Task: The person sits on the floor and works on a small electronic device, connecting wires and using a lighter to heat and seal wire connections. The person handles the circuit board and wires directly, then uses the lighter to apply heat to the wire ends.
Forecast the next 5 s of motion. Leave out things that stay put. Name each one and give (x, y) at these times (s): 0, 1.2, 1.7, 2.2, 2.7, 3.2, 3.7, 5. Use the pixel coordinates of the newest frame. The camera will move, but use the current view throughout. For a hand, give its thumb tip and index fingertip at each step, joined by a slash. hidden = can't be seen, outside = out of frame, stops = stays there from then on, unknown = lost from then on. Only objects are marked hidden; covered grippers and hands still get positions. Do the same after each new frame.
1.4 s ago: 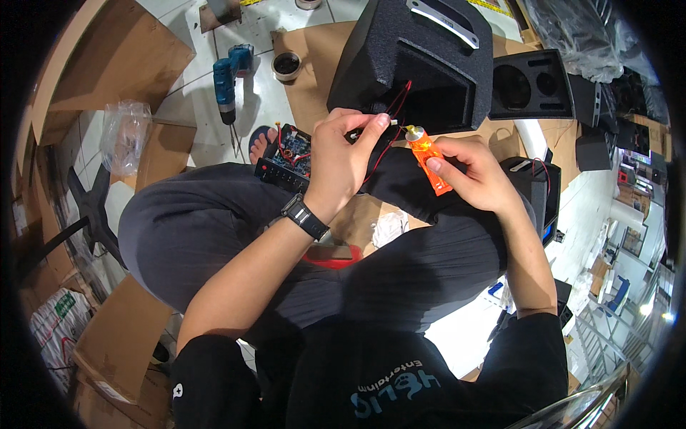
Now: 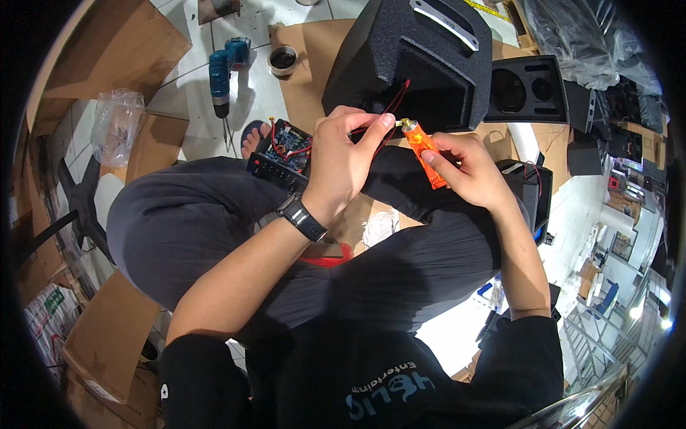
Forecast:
orange glue tube: (424, 154) (428, 147) (441, 139) (540, 126) hidden hidden hidden hidden
thin red-black wire with white plug: (396, 101) (393, 96) (392, 99) (395, 96) (376, 120) (391, 127) (416, 129) (424, 121)
left hand: (389, 117)/(380, 119) (392, 120)/(383, 121) (391, 123)/(380, 122) (376, 120)/(367, 118) (330, 125)/(331, 124) (346, 134)/(352, 132) (381, 143)/(384, 143) (413, 109)/(405, 105)
right hand: (424, 149)/(430, 157) (427, 147)/(430, 150) (438, 141)/(439, 145) (534, 129)/(525, 114) (429, 181)/(428, 178) (406, 205)/(404, 202) (438, 158)/(434, 152) (459, 154)/(447, 126)

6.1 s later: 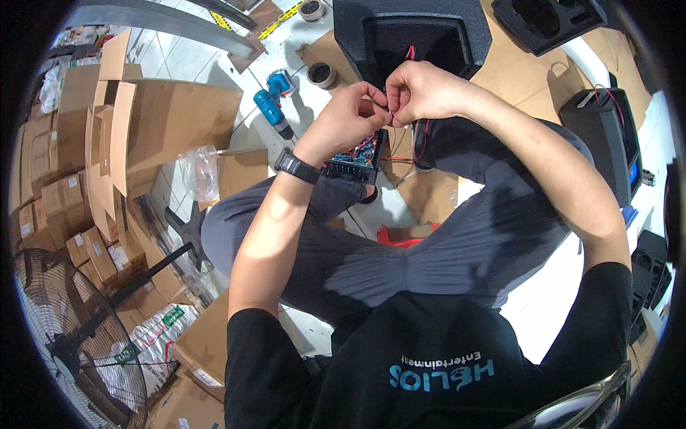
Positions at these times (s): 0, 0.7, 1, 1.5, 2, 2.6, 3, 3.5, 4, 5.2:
blue circuit board in black frame: (357, 157) (357, 157) (357, 157) (357, 155) (355, 156) (349, 147) (336, 155) (384, 163) (393, 160) (396, 158)
thin red-black wire with white plug: (399, 97) (408, 87) (415, 93) (412, 90) (408, 90) (407, 99) (395, 81) (411, 73) (413, 82) (412, 83)
left hand: (388, 117)/(382, 105) (306, 118)/(305, 110) (322, 144)/(317, 140) (330, 158)/(313, 177) (324, 154)/(330, 163) (330, 147)/(331, 157) (316, 152)/(312, 161) (333, 180)/(353, 184) (328, 178)/(350, 186) (328, 182)/(357, 184)
right hand: (399, 127)/(400, 112) (373, 133)/(372, 124) (374, 135)/(374, 127) (366, 136)/(366, 133) (361, 128)/(358, 124) (362, 125)/(362, 119) (345, 131)/(340, 121) (387, 144)/(382, 126) (409, 147)/(408, 133) (408, 148)/(410, 136)

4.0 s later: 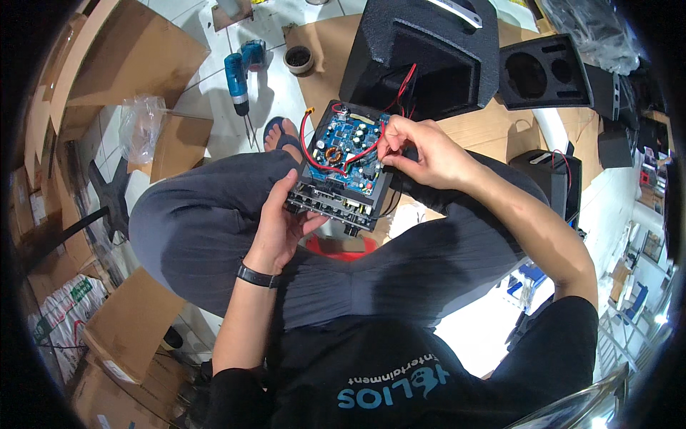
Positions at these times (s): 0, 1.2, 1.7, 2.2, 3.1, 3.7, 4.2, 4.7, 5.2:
blue circuit board in black frame: (345, 166) (344, 167) (343, 168) (340, 171) (308, 155) (303, 153) (315, 159) (319, 153) (317, 140)
thin red-black wire with white plug: (399, 98) (396, 99) (394, 99) (393, 104) (375, 95) stops
thicker red-black wire with white plug: hidden hidden hidden hidden (402, 92) (396, 92) (393, 91) (405, 90) (430, 99)
left hand: (291, 170)/(310, 184) (291, 174)/(317, 184) (290, 173)/(313, 187) (289, 177)/(308, 190) (260, 169)/(286, 175) (260, 165)/(286, 168) (279, 161)/(298, 165) (299, 128)/(306, 140) (301, 110)/(310, 129)
right hand: (387, 160)/(394, 146) (386, 160)/(396, 150) (387, 162)/(394, 152) (383, 166)/(385, 156) (417, 167)/(410, 158) (369, 115)/(373, 113) (376, 103)/(381, 103) (394, 117)/(395, 111) (417, 130)/(417, 137)

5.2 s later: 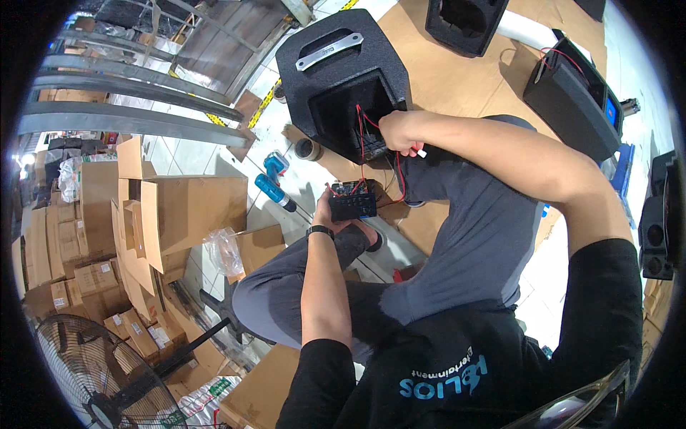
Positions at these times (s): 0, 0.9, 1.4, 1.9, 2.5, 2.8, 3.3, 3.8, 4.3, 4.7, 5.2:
orange glue tube: hidden hidden hidden (461, 157) (453, 162) (449, 165) (507, 112) (396, 102) (392, 177) (390, 164) (390, 161)
thicker red-black wire with white plug: (375, 125) (368, 138) (371, 126) (371, 138) (366, 156) (371, 147) (366, 136) (345, 148) (344, 144) (349, 142) (352, 142)
left hand: (327, 186)/(345, 194) (327, 188)/(321, 197) (373, 161)/(377, 155) (350, 177)/(355, 169) (341, 195)/(348, 195) (345, 188)/(351, 189) (369, 173)/(376, 170) (367, 180)/(372, 173) (359, 179)/(358, 168) (360, 175)/(354, 161) (367, 176)/(363, 162)
right hand: (402, 147)/(407, 152) (388, 172)/(385, 168) (392, 193)/(390, 177) (471, 144)/(475, 146) (441, 166)/(445, 166) (450, 173)/(448, 175) (507, 127)/(505, 123) (418, 118)/(396, 103) (400, 172)/(399, 172) (391, 162)/(395, 158) (389, 161)/(394, 156)

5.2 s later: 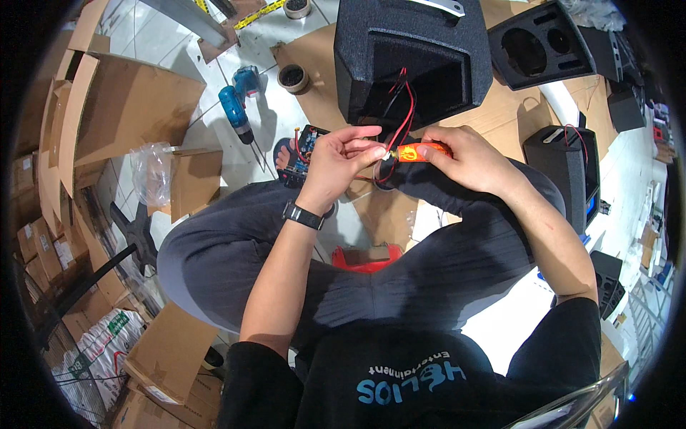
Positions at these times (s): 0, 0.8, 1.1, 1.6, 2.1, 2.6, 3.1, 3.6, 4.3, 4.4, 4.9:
orange glue tube: (421, 152) (423, 154) (421, 152) (424, 153) (421, 158) (434, 175) (436, 149) (431, 155) (430, 160) (429, 162) (436, 155)
left hand: (381, 151)/(378, 131) (385, 154)/(383, 133) (385, 152)/(382, 132) (385, 152)/(383, 131) (387, 152)/(384, 131) (381, 151)/(383, 139) (385, 153)/(385, 139) (391, 159)/(388, 141) (394, 162)/(387, 141) (393, 160)/(388, 141) (393, 163)/(393, 152)
right hand: (423, 152)/(423, 147) (424, 152)/(428, 148) (420, 150)/(424, 149) (414, 163)/(425, 153) (412, 168)/(419, 157) (430, 183)/(425, 175) (426, 158)/(428, 146) (422, 169)/(421, 150) (422, 172)/(421, 150) (425, 174)/(422, 152) (430, 168)/(429, 148)

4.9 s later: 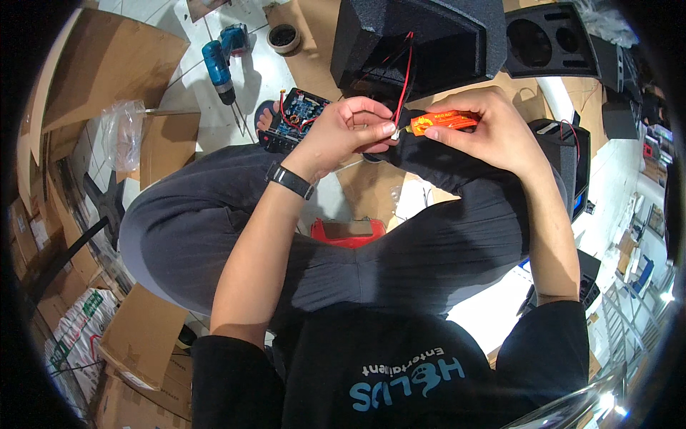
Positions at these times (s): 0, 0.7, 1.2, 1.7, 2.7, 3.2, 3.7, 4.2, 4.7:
orange glue tube: (443, 122) (462, 125) (478, 115) (473, 115) (481, 129) (446, 121) stops
thicker red-black wire with white plug: (405, 83) (399, 79) (388, 85) (383, 83) (405, 83) (408, 75) (419, 76) stops
left hand: (391, 128)/(391, 117) (369, 142)/(374, 126) (362, 136)/(357, 128) (364, 121)/(355, 114) (364, 126)/(363, 118) (371, 119)/(369, 111) (387, 121)/(384, 110) (393, 126)/(393, 115) (394, 126)/(395, 114)
right hand: (434, 136)/(433, 115) (451, 138)/(449, 123) (469, 127)/(466, 111) (465, 130)/(460, 114) (473, 147)/(467, 126) (438, 134)/(440, 109) (436, 131)/(437, 103) (435, 136)/(437, 108) (436, 137)/(438, 111)

